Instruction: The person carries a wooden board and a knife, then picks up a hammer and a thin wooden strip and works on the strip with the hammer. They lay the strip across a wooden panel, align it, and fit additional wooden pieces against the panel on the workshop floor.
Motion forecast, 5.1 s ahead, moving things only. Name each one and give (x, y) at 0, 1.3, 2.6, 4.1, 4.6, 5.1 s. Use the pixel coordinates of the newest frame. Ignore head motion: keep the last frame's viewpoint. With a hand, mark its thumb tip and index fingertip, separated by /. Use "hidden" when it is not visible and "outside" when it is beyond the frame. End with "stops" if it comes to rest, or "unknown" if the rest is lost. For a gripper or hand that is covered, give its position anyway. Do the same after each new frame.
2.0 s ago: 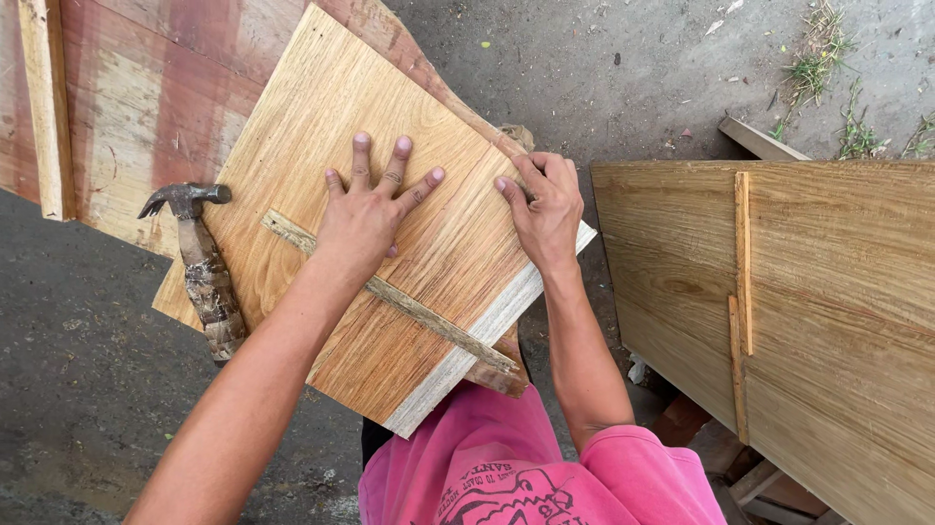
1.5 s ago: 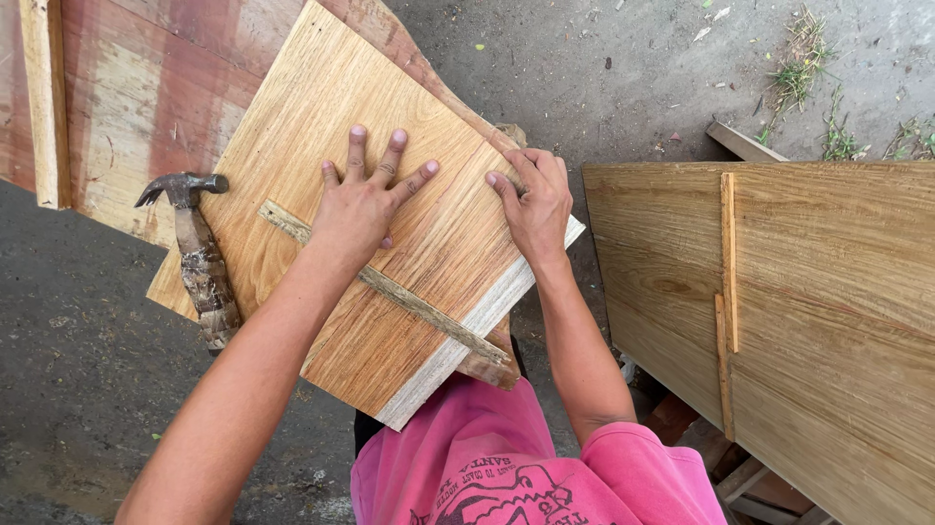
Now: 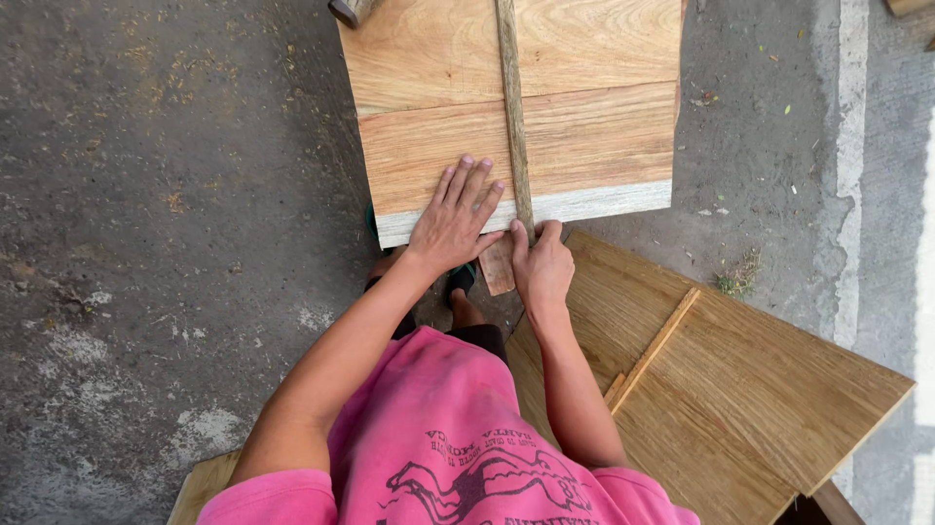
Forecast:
wooden panel with a white edge: (511, 95) (487, 49) (509, 90) (508, 52) (538, 92) (538, 92)
thin weathered wooden strip: (513, 102) (488, 83) (508, 97) (509, 86) (538, 121) (538, 121)
left hand: (501, 236)/(499, 180) (483, 225)/(482, 166) (499, 231)/(492, 168) (500, 215)/(491, 148) (305, 216)/(298, 189) unknown
right hand: (515, 225)/(540, 233) (509, 212)/(492, 234) (524, 218)/(511, 240) (520, 197)/(507, 224) (566, 236)/(594, 222) (369, 332)/(415, 320)

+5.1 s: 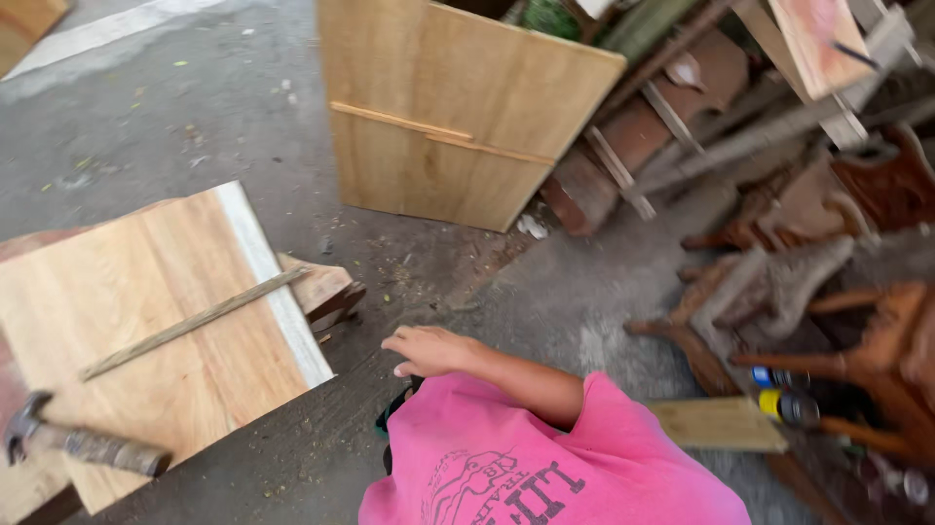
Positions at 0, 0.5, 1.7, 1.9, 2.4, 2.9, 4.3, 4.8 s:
right hand: (395, 378)/(380, 346) (556, 391)/(556, 379) outside outside outside outside (609, 425)/(601, 418) (395, 345)/(398, 333)

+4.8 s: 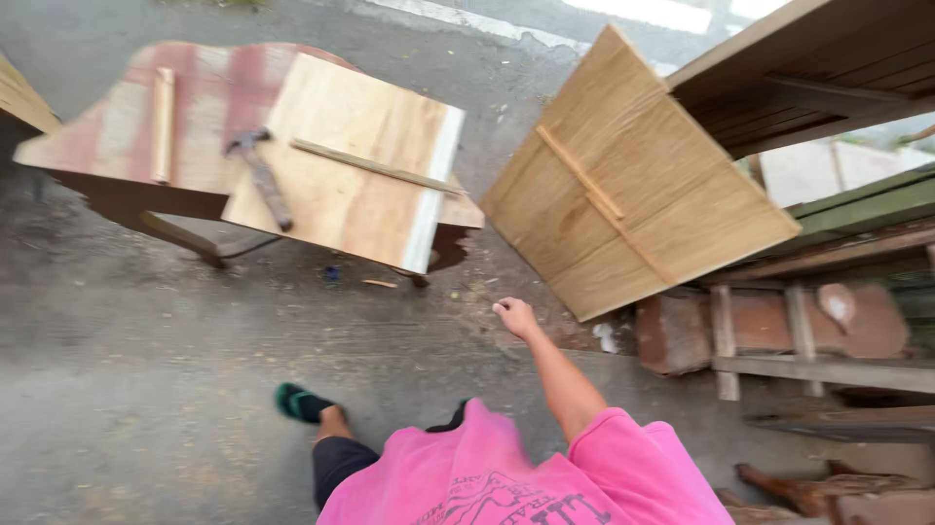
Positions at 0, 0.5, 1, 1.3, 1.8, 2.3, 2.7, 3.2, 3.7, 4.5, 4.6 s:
long pale wooden strip: hidden hidden outside outside outside outside (70, 32) (60, 500) (277, 446) (375, 345) (375, 348)
wooden panel with a white edge: (351, 160) (351, 160) (351, 160) (351, 160) (351, 160) (351, 160) (351, 160) (351, 160) (351, 160) (355, 194) (356, 187)
left hand: (305, 502)/(301, 504) outside outside outside outside outside outside (22, 435)/(54, 446) (326, 305)/(336, 311) (373, 250)/(377, 253) (368, 252)/(373, 256)
right hand: (484, 294)/(489, 291) (307, 369)/(318, 382) (151, 269)/(162, 289) (136, 247)/(155, 264) outside outside (4, 265)/(57, 271) (16, 463)/(58, 475) (179, 509)/(201, 522) (354, 454)/(370, 449) (357, 449)/(373, 441)

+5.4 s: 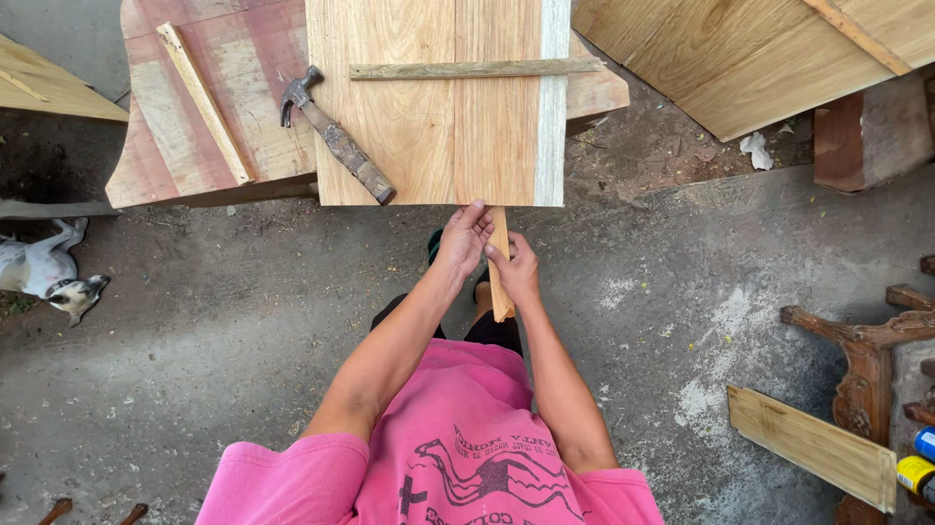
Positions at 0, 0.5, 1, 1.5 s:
left hand: (482, 183)/(484, 185) (488, 192)/(489, 202) (402, 196)/(397, 185) (415, 184)/(412, 183)
right hand: (477, 232)/(492, 215) (523, 211)/(536, 199) (466, 233)/(482, 233) (531, 175)/(585, 174)

